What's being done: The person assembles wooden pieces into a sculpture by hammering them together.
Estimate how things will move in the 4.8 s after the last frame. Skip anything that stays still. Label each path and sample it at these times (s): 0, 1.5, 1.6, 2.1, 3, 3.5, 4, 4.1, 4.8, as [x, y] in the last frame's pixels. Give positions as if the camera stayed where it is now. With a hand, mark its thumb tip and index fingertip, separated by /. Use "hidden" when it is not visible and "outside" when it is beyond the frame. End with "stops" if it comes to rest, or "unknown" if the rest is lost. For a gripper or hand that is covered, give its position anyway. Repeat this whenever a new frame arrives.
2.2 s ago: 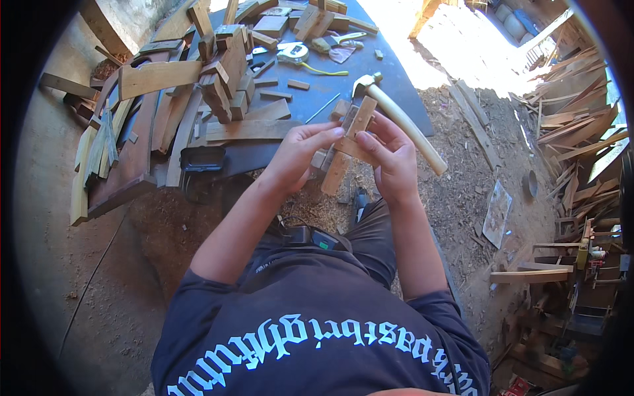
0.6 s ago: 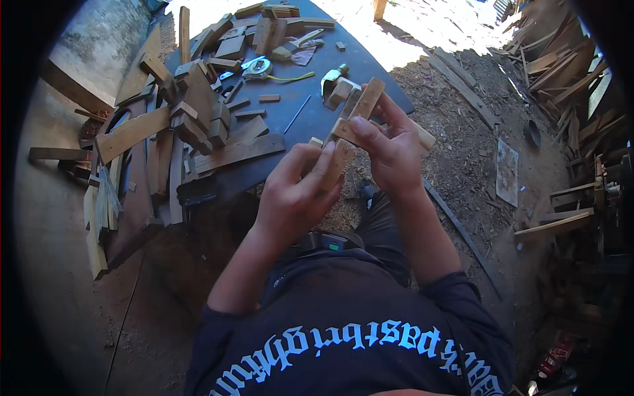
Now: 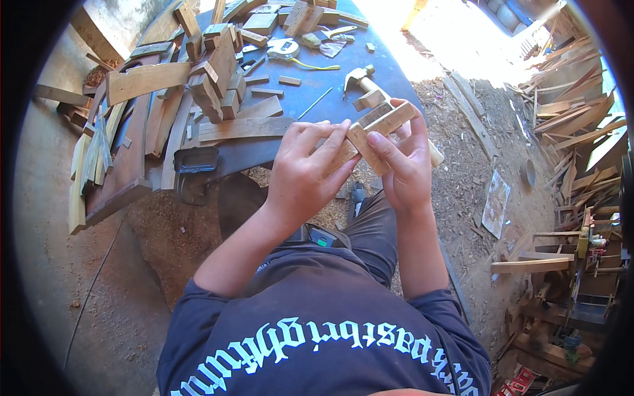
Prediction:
small cross-shaped wooden assembly: [367, 137] [373, 170] [374, 171] [382, 158] [370, 195] [374, 204] [307, 182] [294, 180] [312, 190]
left hand: [347, 160]/[348, 122] [332, 187]/[327, 161] [332, 183]/[333, 164] [326, 174]/[326, 153] [314, 205]/[315, 165] [327, 215]/[336, 178] [322, 202]/[317, 176] [317, 195]/[313, 173] [329, 192]/[329, 173]
right hand: [373, 135]/[391, 100] [344, 183]/[346, 151] [345, 180]/[346, 152] [336, 171]/[341, 143] [331, 213]/[337, 157] [344, 228]/[360, 173] [326, 202]/[329, 160] [322, 196]/[323, 158] [337, 172]/[339, 157]

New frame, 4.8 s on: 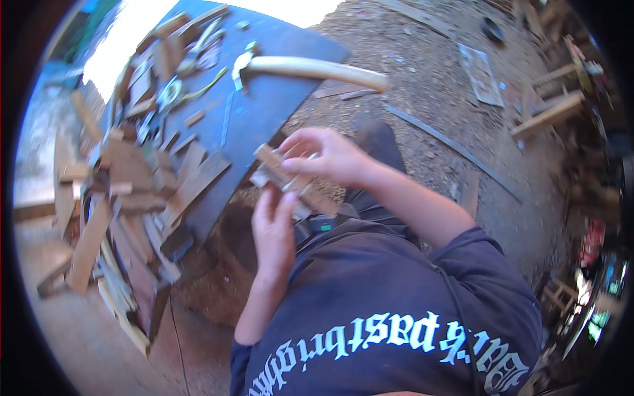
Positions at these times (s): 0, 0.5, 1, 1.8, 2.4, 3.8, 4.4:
small cross-shaped wooden assembly: [292, 184] [279, 142] [263, 129] [271, 124] [275, 112] [266, 120] [266, 120]
left hand: [292, 193]/[285, 172] [279, 173]/[245, 143] [279, 150]/[249, 129] [286, 141]/[264, 121] [288, 137]/[265, 116] [134, 289]/[130, 304] [131, 292]/[132, 315]
right hand: [286, 171]/[282, 151] [277, 141]/[270, 134] [271, 124]/[256, 113] [290, 127]/[269, 117] [289, 123]/[267, 117] [384, 159]/[380, 159] [379, 158]/[376, 158]

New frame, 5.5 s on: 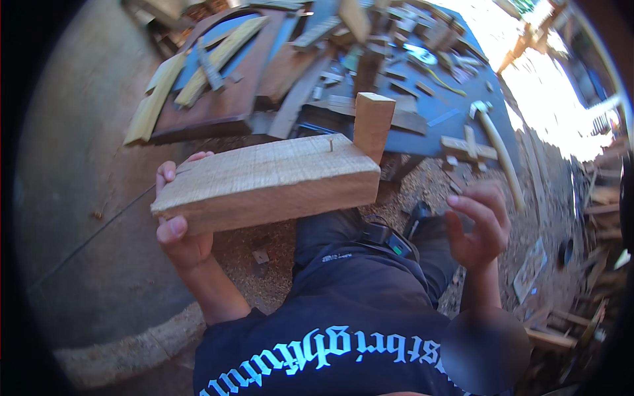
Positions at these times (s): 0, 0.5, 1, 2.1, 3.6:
thick wooden block with end peg and nail: [272, 183] [408, 258] [463, 268] [359, 217] [172, 114]
left hand: [176, 221]/[172, 170] [263, 224]/[305, 175] [399, 252]/[395, 209] [275, 186]/[308, 171] [164, 145]/[178, 152]
right hand: [444, 207]/[450, 197] [476, 290]/[479, 212] [475, 298]/[469, 263] [430, 284]/[466, 215] [447, 244]/[455, 235]

